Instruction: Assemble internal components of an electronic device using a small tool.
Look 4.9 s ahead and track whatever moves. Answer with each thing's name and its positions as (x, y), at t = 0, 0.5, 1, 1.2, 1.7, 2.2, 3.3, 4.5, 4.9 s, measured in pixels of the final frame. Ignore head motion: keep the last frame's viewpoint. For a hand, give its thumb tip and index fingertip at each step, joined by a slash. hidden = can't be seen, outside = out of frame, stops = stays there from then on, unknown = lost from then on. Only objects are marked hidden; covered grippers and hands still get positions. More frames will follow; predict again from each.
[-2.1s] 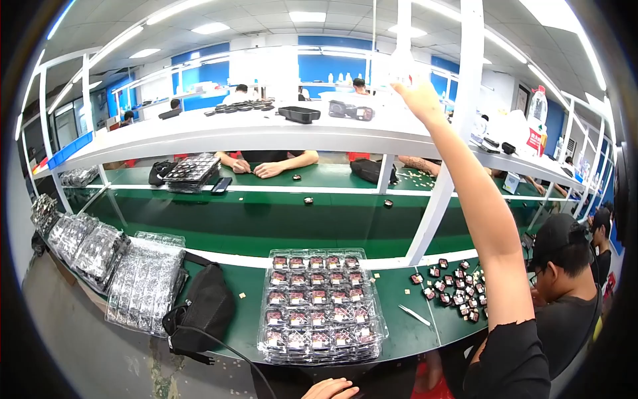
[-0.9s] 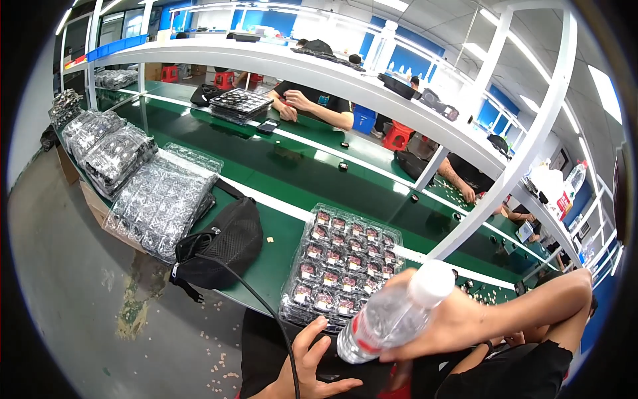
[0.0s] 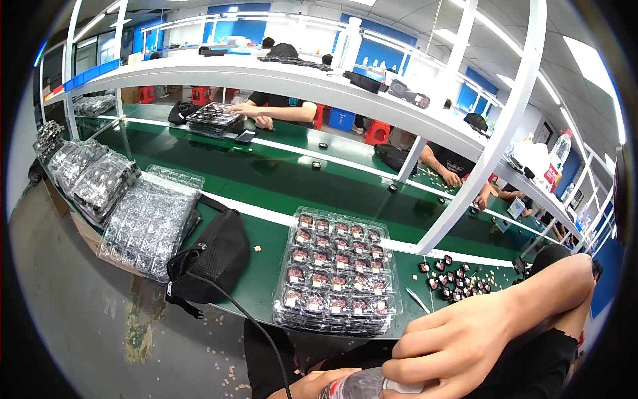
clear water bottle with red and white label: (357, 386) (340, 379) (365, 398) (360, 381) (373, 311) (393, 266) (360, 384) (354, 335) (359, 347)
white bottle cap: (404, 384) hidden hidden hidden hidden hidden (416, 343) hidden hidden
left hand: outside/(361, 370) outside/(327, 357) outside/(357, 364) (352, 377)/(340, 360) (348, 365)/(325, 325) (345, 381)/(324, 338) outside/(335, 362) (334, 354)/(329, 336) (348, 372)/(330, 338)
right hand: (399, 396)/(405, 387) (410, 333)/(375, 321) outside/(356, 388) outside/(375, 387) (408, 324)/(410, 328) (422, 303)/(430, 347) (409, 377)/(370, 330) (366, 297)/(380, 288) (382, 330)/(378, 302)

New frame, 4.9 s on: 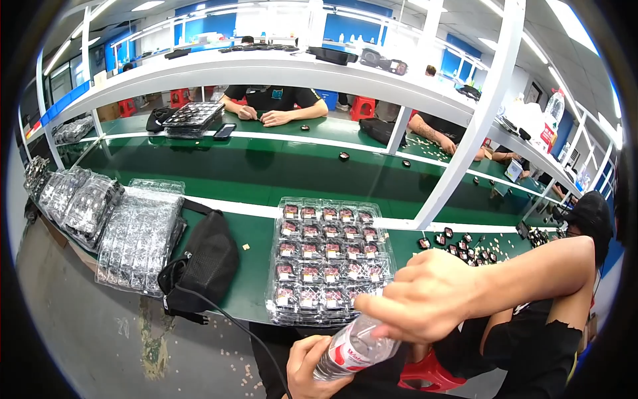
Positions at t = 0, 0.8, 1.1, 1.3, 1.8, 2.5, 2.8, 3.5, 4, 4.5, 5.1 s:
clear water bottle with red and white label: (357, 346) (449, 84) (454, 44) (441, 48) (423, 56) hidden hidden hidden hidden hidden hidden
metal tweezers: (422, 281) (422, 281) (422, 281) (422, 281) (422, 281) (417, 284) (454, 283) (425, 330) (393, 369) (390, 368) (393, 342)
black watch case with red circuit board: hidden (450, 286) (450, 286) (450, 286) (450, 286) (450, 286) (444, 296) (425, 323) (370, 354) (367, 361) (383, 346)
left hand: (352, 368)/(327, 336) (357, 392)/(357, 366) (352, 391)/(350, 364) (349, 386)/(346, 360) (362, 384)/(372, 359) outside outside (397, 370)/(390, 343) (368, 367)/(369, 341) (351, 362)/(368, 347) (382, 363)/(373, 328)
right hand: (375, 331)/(369, 300) (466, 11)/(468, 20) outside/(469, 7) (441, 6)/(454, 8) (426, 27)/(435, 15) (413, 289)/(419, 285) (446, 288)/(452, 284) (418, 336)/(433, 323) (368, 370)/(384, 353) (376, 364)/(383, 346) (391, 352)/(401, 341)

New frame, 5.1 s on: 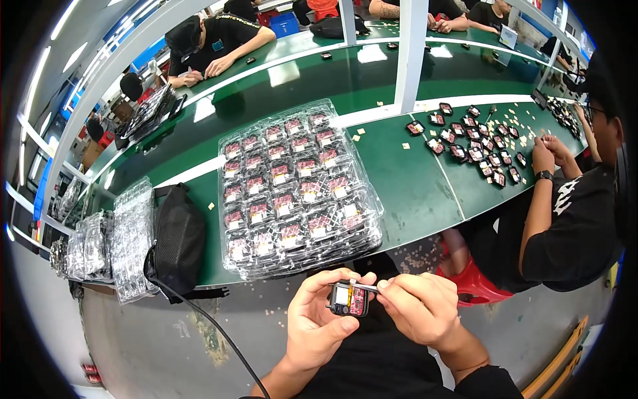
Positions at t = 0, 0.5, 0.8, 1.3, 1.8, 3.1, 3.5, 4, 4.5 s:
metal tweezers: (371, 288) (376, 297) (373, 290) (366, 283) (361, 286) (397, 229) (374, 234) (373, 245) (426, 175)
black watch case with red circuit board: (349, 299) (353, 308) (351, 298) (343, 285) (338, 289) (247, 243) (239, 248) (243, 245) (238, 241)
left hand: (355, 323)/(336, 270) (356, 329)/(339, 279) (359, 324)/(341, 274) (357, 313)/(335, 265) (353, 313)/(330, 268) (258, 254)/(249, 245) (242, 256)/(233, 250) (253, 246)/(240, 247) (275, 264)/(237, 249)
right hand: (381, 297)/(385, 283) (380, 302)/(388, 292) (379, 293)/(385, 283) (369, 284)/(371, 271) (365, 286)/(368, 274) (388, 230)/(393, 220) (371, 241)/(374, 231) (376, 242)/(376, 231) (418, 176)/(426, 164)

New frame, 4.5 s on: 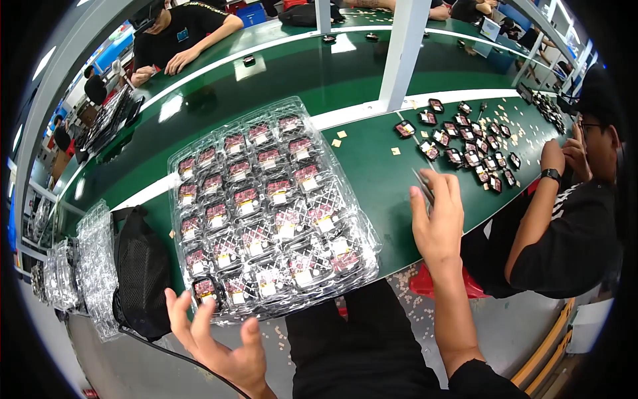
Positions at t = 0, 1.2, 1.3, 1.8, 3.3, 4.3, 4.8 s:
metal tweezers: (424, 188) (355, 342) (352, 338) (344, 324) (344, 319) (349, 319) (350, 320)
black watch case with red circuit board: hidden (321, 349) (320, 347) (318, 338) (322, 333) stops
left hand: (256, 318)/(207, 303) (331, 368)/(312, 319) (326, 368)/(308, 319) (319, 365)/(307, 312) (330, 352)/(312, 307) (324, 351)/(314, 306) (332, 351)/(320, 307)
right hand: (416, 190)/(425, 175) (346, 363)/(351, 325) (346, 354)/(348, 320) (358, 326)/(355, 319) (355, 318)/(359, 314) stops

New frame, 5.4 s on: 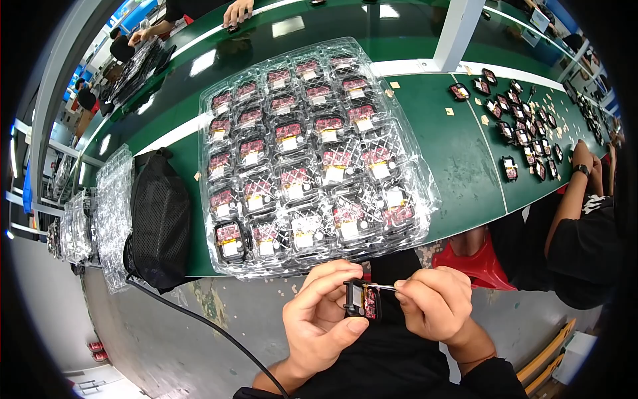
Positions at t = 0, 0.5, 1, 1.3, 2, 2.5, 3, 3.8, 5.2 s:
metal tweezers: (384, 287) (408, 262) (509, 186) (503, 191) (428, 330) (389, 283) (385, 283) stops
black watch case with red circuit board: (230, 241) (230, 241) (230, 233) (230, 228) (227, 234) stops
black watch case with red circuit board: (362, 300) (338, 314) (265, 241) (273, 231) (266, 233) stops
black watch case with red circuit board: (509, 168) (509, 168) (509, 168) (507, 174) (398, 314) (375, 303) (375, 300) (370, 302) (371, 297)
left hand: (368, 323)/(353, 269) (351, 341)/(315, 284) (281, 254)/(270, 240) (310, 265)/(278, 231) (391, 336)/(381, 272) (359, 332)/(353, 266) (365, 329)/(360, 266) (366, 326)/(359, 267) (371, 320)/(362, 265)
right hand: (394, 288)/(401, 280) (415, 263)/(424, 252) (506, 184)/(515, 173) (499, 187)/(509, 185) (383, 337)/(410, 301) (399, 288)/(406, 274) (395, 288)/(400, 276) (395, 290)/(400, 278) (388, 290)/(394, 280)

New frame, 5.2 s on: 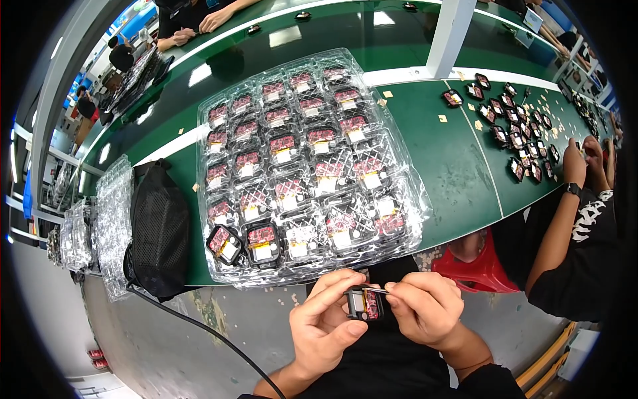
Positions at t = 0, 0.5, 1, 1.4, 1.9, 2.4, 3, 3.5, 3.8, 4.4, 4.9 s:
metal tweezers: (378, 290) (378, 291) (395, 294) (503, 196) (500, 203) (445, 320) (404, 293) (397, 296) (398, 297) (395, 298) (394, 301)
black watch case with red circuit board: (365, 303) (366, 304) (367, 311) (297, 243) (312, 226) stops
black watch case with red circuit board: (516, 170) (516, 170) (516, 170) (516, 170) (493, 185) (418, 291) (401, 295) (388, 297) (391, 304) (386, 306) (384, 308)
left hand: (366, 327)/(357, 273) (367, 323)/(354, 272) (374, 336)/(349, 279) (305, 260)/(290, 255) (321, 264)/(303, 235) (408, 336)/(401, 274) (410, 329)/(393, 290) (385, 333)/(370, 282) (383, 340)/(375, 286) (374, 335)/(373, 285) (370, 332)/(367, 281)
right hand: (384, 297)/(389, 287) (386, 297)/(391, 286) (400, 294)/(408, 282) (502, 194)/(510, 182) (492, 197)/(502, 192) (401, 334)/(430, 291) (406, 300)/(411, 285) (404, 298)/(411, 289) (401, 302)/(409, 292) (396, 304)/(407, 293) (398, 302)/(407, 296)

